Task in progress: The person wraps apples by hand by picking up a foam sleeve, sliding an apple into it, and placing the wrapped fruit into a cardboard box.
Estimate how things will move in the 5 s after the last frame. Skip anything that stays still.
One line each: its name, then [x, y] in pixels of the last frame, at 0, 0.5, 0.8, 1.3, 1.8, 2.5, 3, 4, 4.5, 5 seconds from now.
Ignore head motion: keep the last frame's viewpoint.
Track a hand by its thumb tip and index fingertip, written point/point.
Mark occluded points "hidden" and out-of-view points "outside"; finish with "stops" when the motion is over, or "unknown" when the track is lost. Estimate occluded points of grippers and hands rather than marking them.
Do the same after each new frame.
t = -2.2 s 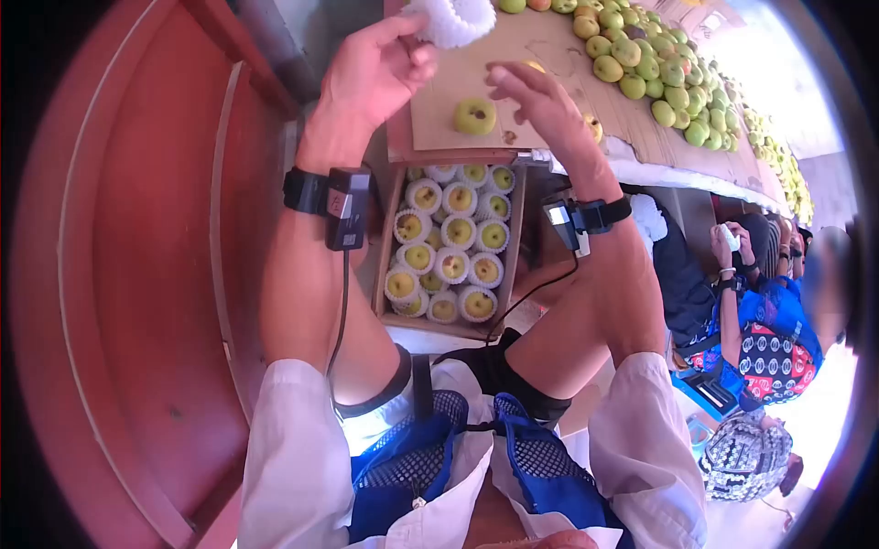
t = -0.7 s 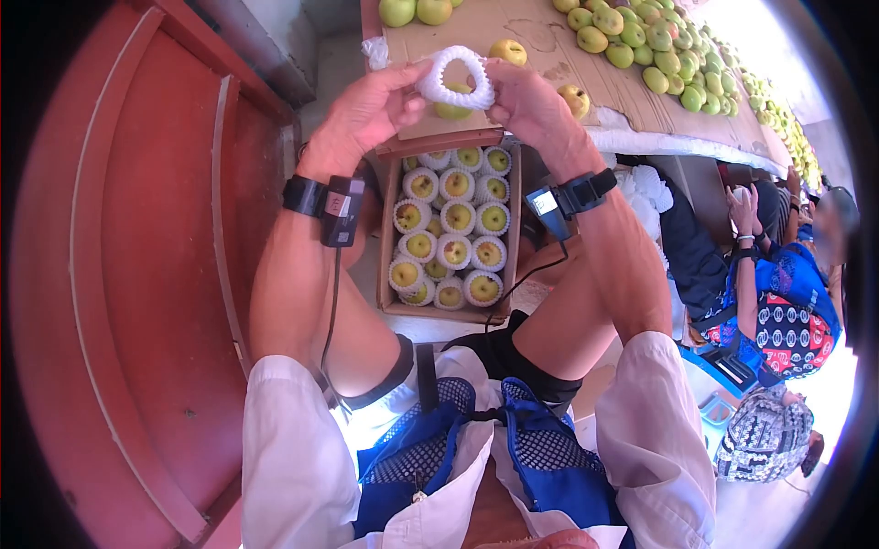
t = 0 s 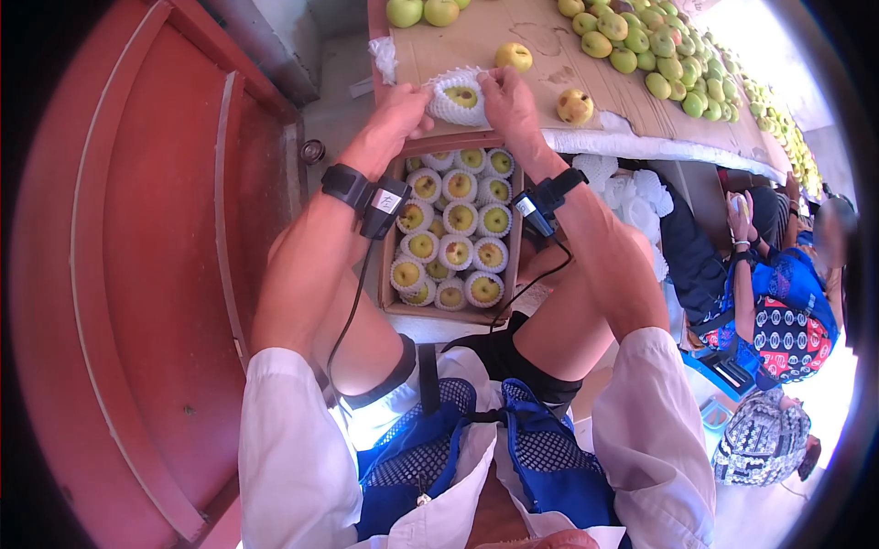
white foam net sleeve: [460, 99] [462, 95] [466, 84] [472, 76] [473, 74] [470, 80] [492, 72] [488, 75] [493, 76] [483, 82]
yellow-green apple: [460, 99] [462, 93] [462, 81] [463, 74] [464, 72] [458, 89] [502, 72] [501, 71] [506, 70] [494, 77]
left hand: [431, 88]/[432, 100] [426, 79]/[418, 84] [430, 67]/[436, 71] [436, 63]/[442, 70] [433, 57]/[434, 65] [431, 60]/[430, 62] [463, 54]/[470, 57] [474, 74]/[462, 53] stops
right hand: [481, 76]/[490, 79] [485, 69]/[489, 75] [493, 57]/[495, 65] [502, 49]/[502, 53] [513, 46]/[488, 64] [485, 73]/[477, 70] [509, 67]/[500, 66] [529, 56]/[507, 63] [514, 64]/[499, 68] [527, 60]/[513, 65]

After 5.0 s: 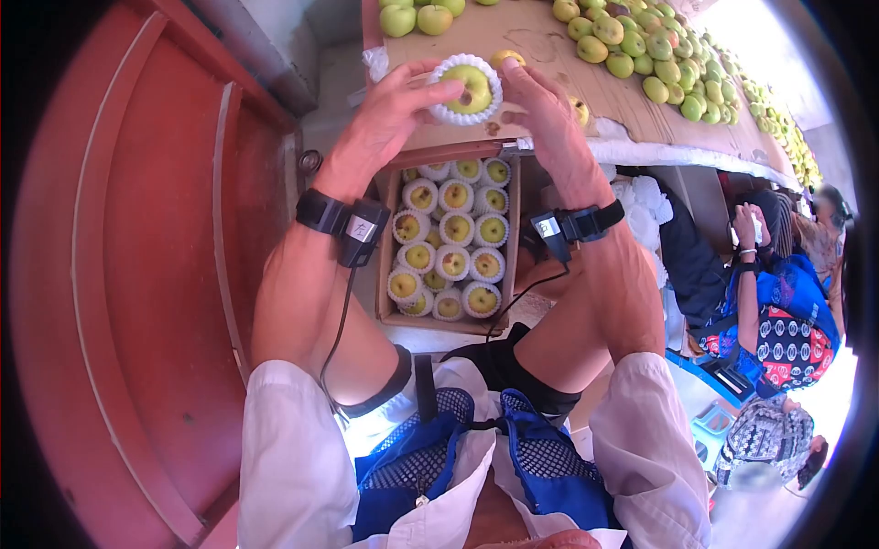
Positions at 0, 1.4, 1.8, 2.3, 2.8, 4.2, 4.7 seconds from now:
white foam net sleeve: [464, 89] [441, 301] [438, 295] [433, 295] stops
yellow-green apple: [464, 89] [443, 298] [441, 291] [436, 293] [429, 295] stops
left hand: [454, 83]/[448, 66] [417, 178]/[420, 159] [396, 164]/[397, 141] unknown
right hand: [510, 65]/[497, 71] [438, 315]/[423, 286] [440, 308]/[421, 283] unknown

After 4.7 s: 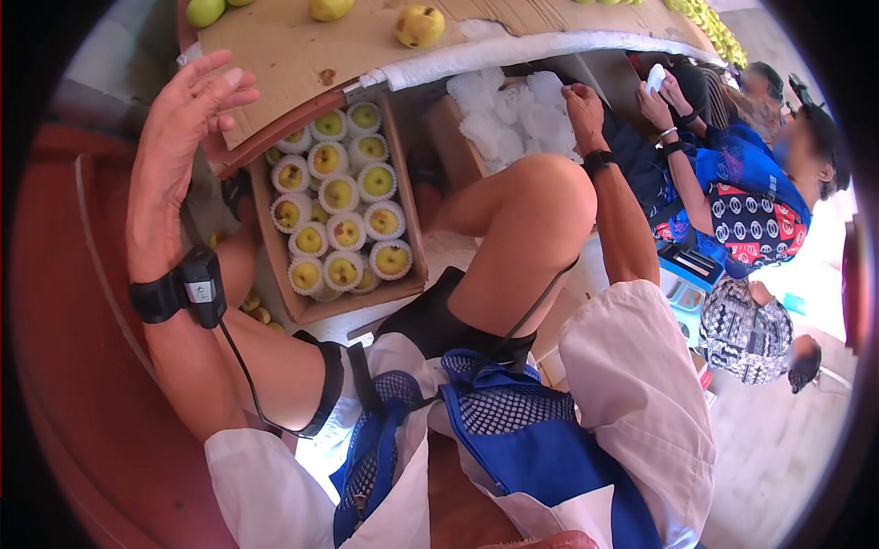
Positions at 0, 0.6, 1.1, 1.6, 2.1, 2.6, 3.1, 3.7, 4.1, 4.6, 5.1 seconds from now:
white foam net sleeve: hidden [564, 104] [580, 83] [428, 41] [422, 53] [432, 37] [392, 33] [326, 22] [331, 25] [282, 34] [305, 25]
left hand: [235, 70]/[233, 59] [230, 69]/[230, 59] [278, 56]/[289, 41] [385, 32]/[395, 36] [386, 33]/[397, 42] [401, 47]/[411, 29] [349, 14]/[364, 8] [284, 14]/[305, 2] [321, 16]/[329, 13] [237, 35]/[252, 21] [263, 27]/[283, 19]
right hand: [563, 87]/[571, 87] [550, 108]/[559, 102] [599, 82]/[591, 76] [460, 32]/[464, 15] [441, 45]/[446, 9] [430, 24]/[412, 15] [402, 45]/[386, 50] [407, 12]/outside [342, 43]/[366, 17] outside/[325, 5] outside

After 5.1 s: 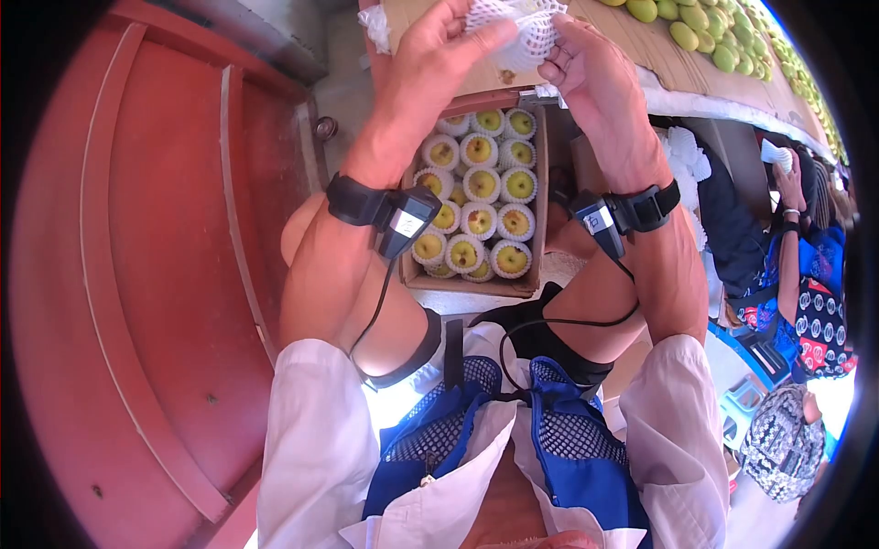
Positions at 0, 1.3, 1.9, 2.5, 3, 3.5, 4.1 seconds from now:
white foam net sleeve: [518, 27] [531, 32] [485, 37] [494, 34] [484, 42] [473, 44] [455, 48]
left hand: [492, 16]/[502, 16] [504, 59]/[491, 9] [465, 28]/[452, 6] [463, 21]/outside [482, 41]/[480, 18] [479, 30]/[486, 22] [442, 25]/[462, 13]
right hand: [557, 21]/[544, 16] [562, 15]/[547, 14] [525, 31]/[515, 26] [516, 35]/[517, 29] [508, 27]/[510, 27] [497, 51]/[507, 26] [476, 53]/[483, 36]

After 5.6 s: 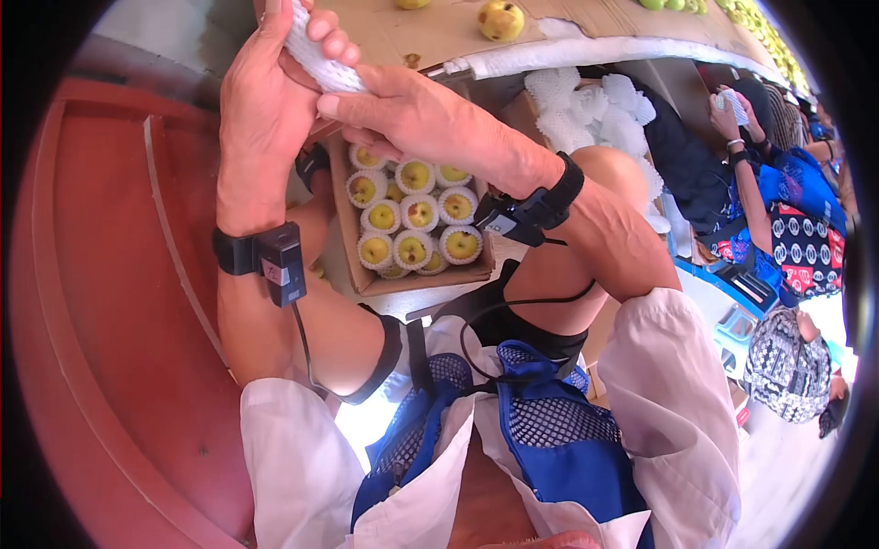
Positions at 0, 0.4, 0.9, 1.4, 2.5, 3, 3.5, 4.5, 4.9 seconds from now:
white foam net sleeve: [316, 58] [303, 54] [310, 56] [323, 46] [319, 62] [284, 68] [266, 79] [290, 80] [286, 82]
white foam net sleeve: hidden hidden hidden hidden [403, 10] [354, 32] [315, 23] [360, 25] [347, 21]
left hand: [263, 11]/outside [283, 4]/outside [303, 2]/outside outside [346, 16]/[366, 8] [317, 40]/[322, 30] [286, 38]/[296, 31] [309, 49]/[322, 39] [298, 39]/[316, 30]
right hand: [318, 108]/[338, 130] [355, 76]/[376, 99] [675, 122]/[666, 117] [574, 151]/[584, 138] [434, 2]/[419, 5] [369, 9]/outside outside outside outside

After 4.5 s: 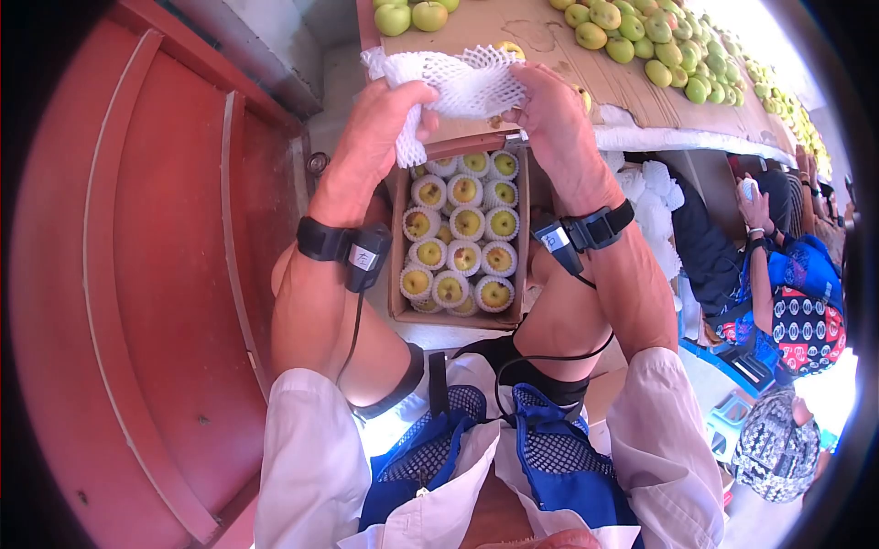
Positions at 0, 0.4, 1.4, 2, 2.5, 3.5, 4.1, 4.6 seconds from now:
white foam net sleeve: [408, 110] [406, 111] [415, 95] [405, 112] [407, 125] [413, 87] [443, 97] [457, 75]
white foam net sleeve: [474, 84] [468, 78] [467, 115] [461, 89] [455, 84] [439, 122] [459, 103] [473, 73]
left hand: [433, 90]/[441, 84] [428, 79]/[440, 76] [434, 103]/[445, 96] [449, 90]/[445, 85] [443, 89]/[444, 83] [430, 73]/[441, 64] [485, 94]/[487, 84] [507, 57]/[501, 73]
right hand: [517, 68]/[503, 70] [498, 69]/[500, 63] [481, 117]/[483, 98] [475, 100]/[479, 88] [470, 114]/[481, 83] [443, 133]/[445, 96] [434, 153]/[431, 124] [432, 124]/[436, 107]

